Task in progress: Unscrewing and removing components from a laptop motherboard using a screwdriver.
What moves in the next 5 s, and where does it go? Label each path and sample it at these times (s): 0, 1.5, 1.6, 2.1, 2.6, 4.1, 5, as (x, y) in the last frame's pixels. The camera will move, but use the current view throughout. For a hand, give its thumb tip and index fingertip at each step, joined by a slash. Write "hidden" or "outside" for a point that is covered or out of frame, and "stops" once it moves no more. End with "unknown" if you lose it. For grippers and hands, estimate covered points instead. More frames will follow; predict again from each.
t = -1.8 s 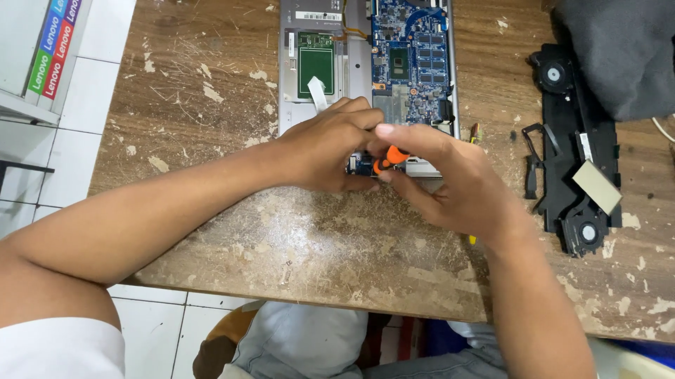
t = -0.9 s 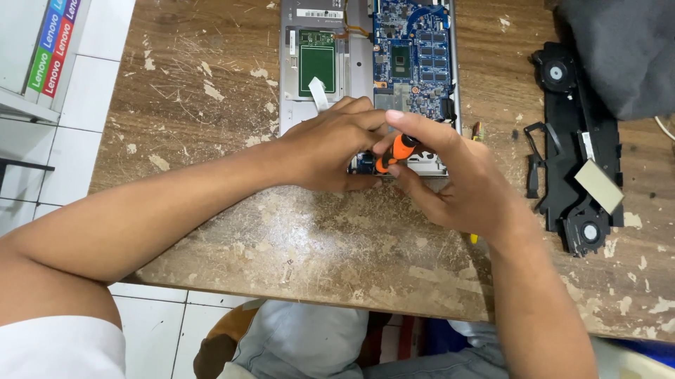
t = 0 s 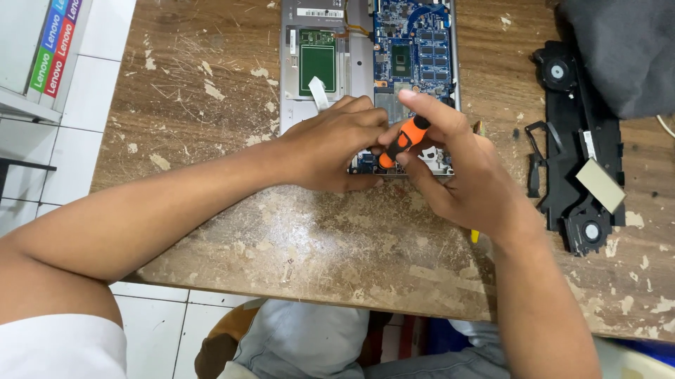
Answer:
orange and black screwdriver: (404, 140) (401, 150) (405, 144) (443, 112) (457, 100) (420, 134) (416, 143)
left hand: (377, 187)/(382, 161) (372, 189)/(379, 163) (375, 190)/(385, 162) (371, 178)/(383, 162) (383, 154)/(381, 149) (376, 157)/(392, 150) (376, 167)/(391, 160)
right hand: (403, 155)/(407, 98) (398, 164)/(394, 128) (386, 170)/(402, 114) (424, 124)/(476, 52) (434, 108)/(501, 39) (402, 143)/(423, 90) (395, 150)/(416, 105)

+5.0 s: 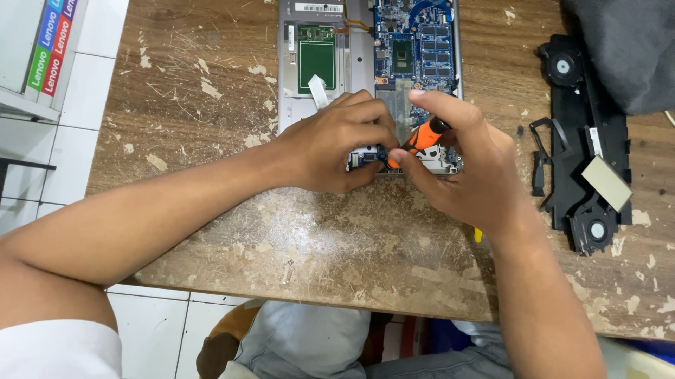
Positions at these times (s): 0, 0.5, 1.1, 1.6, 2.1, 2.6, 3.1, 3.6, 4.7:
orange and black screwdriver: (418, 141) (404, 157) (416, 149) (422, 145) (419, 147) hidden hidden hidden (427, 141)
left hand: (377, 166)/(393, 158) (375, 160)/(396, 151) (388, 161)/(418, 119) (403, 171)/(425, 110) (408, 167)/(438, 106) (551, 182)/(609, 129) (535, 216)/(561, 167) (525, 218)/(551, 144) (431, 143)/(468, 119)
right hand: (396, 149)/(418, 102) (393, 172)/(384, 138) (393, 167)/(393, 117) (394, 164)/(398, 103) (388, 161)/(398, 110) (417, 137)/(422, 125) (408, 136)/(413, 119) (420, 164)/(422, 151) (420, 154)/(410, 150)

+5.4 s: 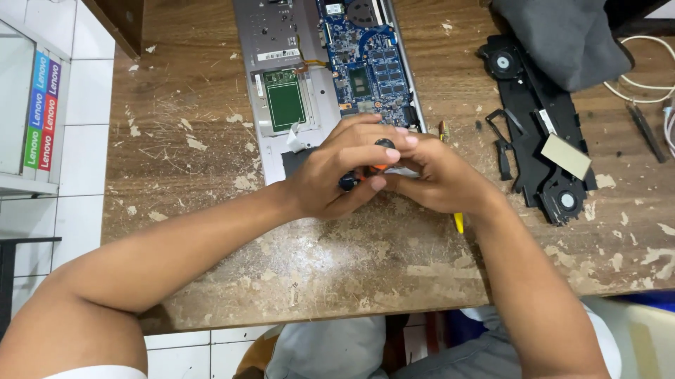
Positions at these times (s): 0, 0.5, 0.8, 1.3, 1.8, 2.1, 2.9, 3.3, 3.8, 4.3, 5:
orange and black screwdriver: (378, 164) (372, 159) (380, 156) (382, 154) (373, 146) (376, 148) (371, 163) (379, 160) (373, 162) (372, 162) (385, 159)
left hand: (388, 181)/(401, 154) (392, 176)/(382, 142) (380, 183)/(397, 135) (376, 176)/(395, 133) (370, 154)/(372, 111) (382, 158)/(389, 103) (389, 197)/(376, 158) (378, 174)/(367, 172) (371, 179)/(370, 184) (369, 182)/(378, 177) (380, 182)/(370, 179)
right hand: (371, 179)/(360, 169) (368, 178)/(375, 154) (376, 173)/(397, 131) (379, 167)/(401, 111) (375, 156)/(377, 106) (376, 158)/(378, 118) (358, 171)/(365, 137) (362, 172)/(367, 133) (361, 175)/(363, 139) (369, 171)/(362, 133) (362, 173)/(366, 129)

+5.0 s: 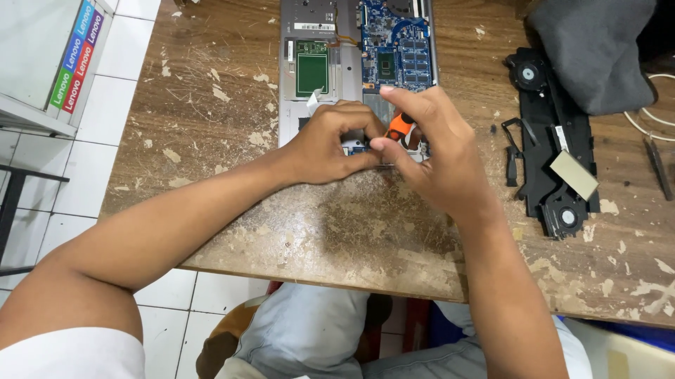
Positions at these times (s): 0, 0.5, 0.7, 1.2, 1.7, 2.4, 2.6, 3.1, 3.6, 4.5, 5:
orange and black screwdriver: (398, 127) (385, 135) (384, 133) (392, 124) (393, 123) (390, 128) (388, 132) (384, 128) (386, 128) (381, 140) (382, 136)
left hand: (387, 157)/(379, 152) (384, 159)/(370, 153) (391, 171)/(373, 148) (386, 150)/(383, 149) (385, 151)/(385, 149) (383, 151)/(382, 143) (375, 155)/(380, 151) (379, 154)/(375, 156) (390, 158)/(378, 150) (375, 172)/(380, 157) (374, 174)/(378, 156)
right hand: (372, 140)/(384, 93) (368, 147)/(376, 100) (371, 144)/(380, 96) (375, 135)/(387, 88) (376, 134)/(389, 88) (376, 139)/(387, 85) (365, 148)/(377, 97) (390, 136)/(383, 100) (379, 136)/(387, 87) (364, 147)/(370, 103) (369, 141)/(378, 100)

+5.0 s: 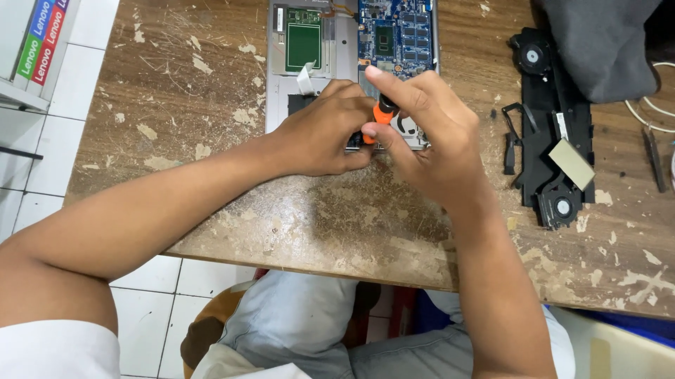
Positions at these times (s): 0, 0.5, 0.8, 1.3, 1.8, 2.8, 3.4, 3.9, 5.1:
orange and black screwdriver: (381, 116) (383, 108) (386, 112) (387, 105) (387, 104) (389, 102) (387, 101) (386, 100) (394, 102)
left hand: (369, 158)/(373, 139) (368, 133)/(368, 139) (376, 138)/(367, 128) (377, 134)/(383, 129) (377, 132)/(379, 128) (380, 133)/(375, 132) (380, 128)/(367, 130) (377, 124)/(371, 134) (376, 127)/(388, 126)
right hand: (365, 121)/(377, 74) (370, 112)/(377, 69) (368, 123)/(371, 73) (377, 113)/(381, 64) (367, 114)/(384, 63) (385, 107)/(390, 57) (370, 112)/(380, 64) (365, 117)/(384, 59) (372, 108)/(383, 60)

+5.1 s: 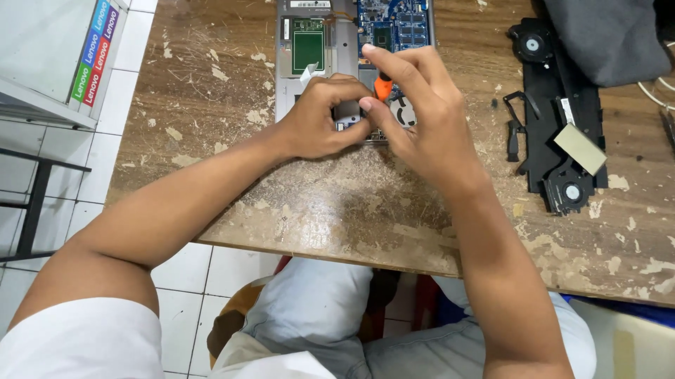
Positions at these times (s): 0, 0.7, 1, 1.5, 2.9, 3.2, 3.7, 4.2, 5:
left hand: (371, 116)/(383, 115) (379, 122)/(370, 118) (370, 117)/(378, 119) (371, 124)/(380, 118) (380, 124)/(371, 112) (370, 121)/(380, 112) (380, 124)/(376, 108) (384, 128)/(369, 113) (376, 117)/(376, 117)
right hand: (363, 96)/(368, 51) (368, 97)/(370, 53) (367, 102)/(371, 46) (372, 100)/(371, 49) (363, 99)/(371, 52) (374, 97)/(378, 45) (376, 94)/(390, 39) (367, 96)/(380, 47) (364, 99)/(370, 49)

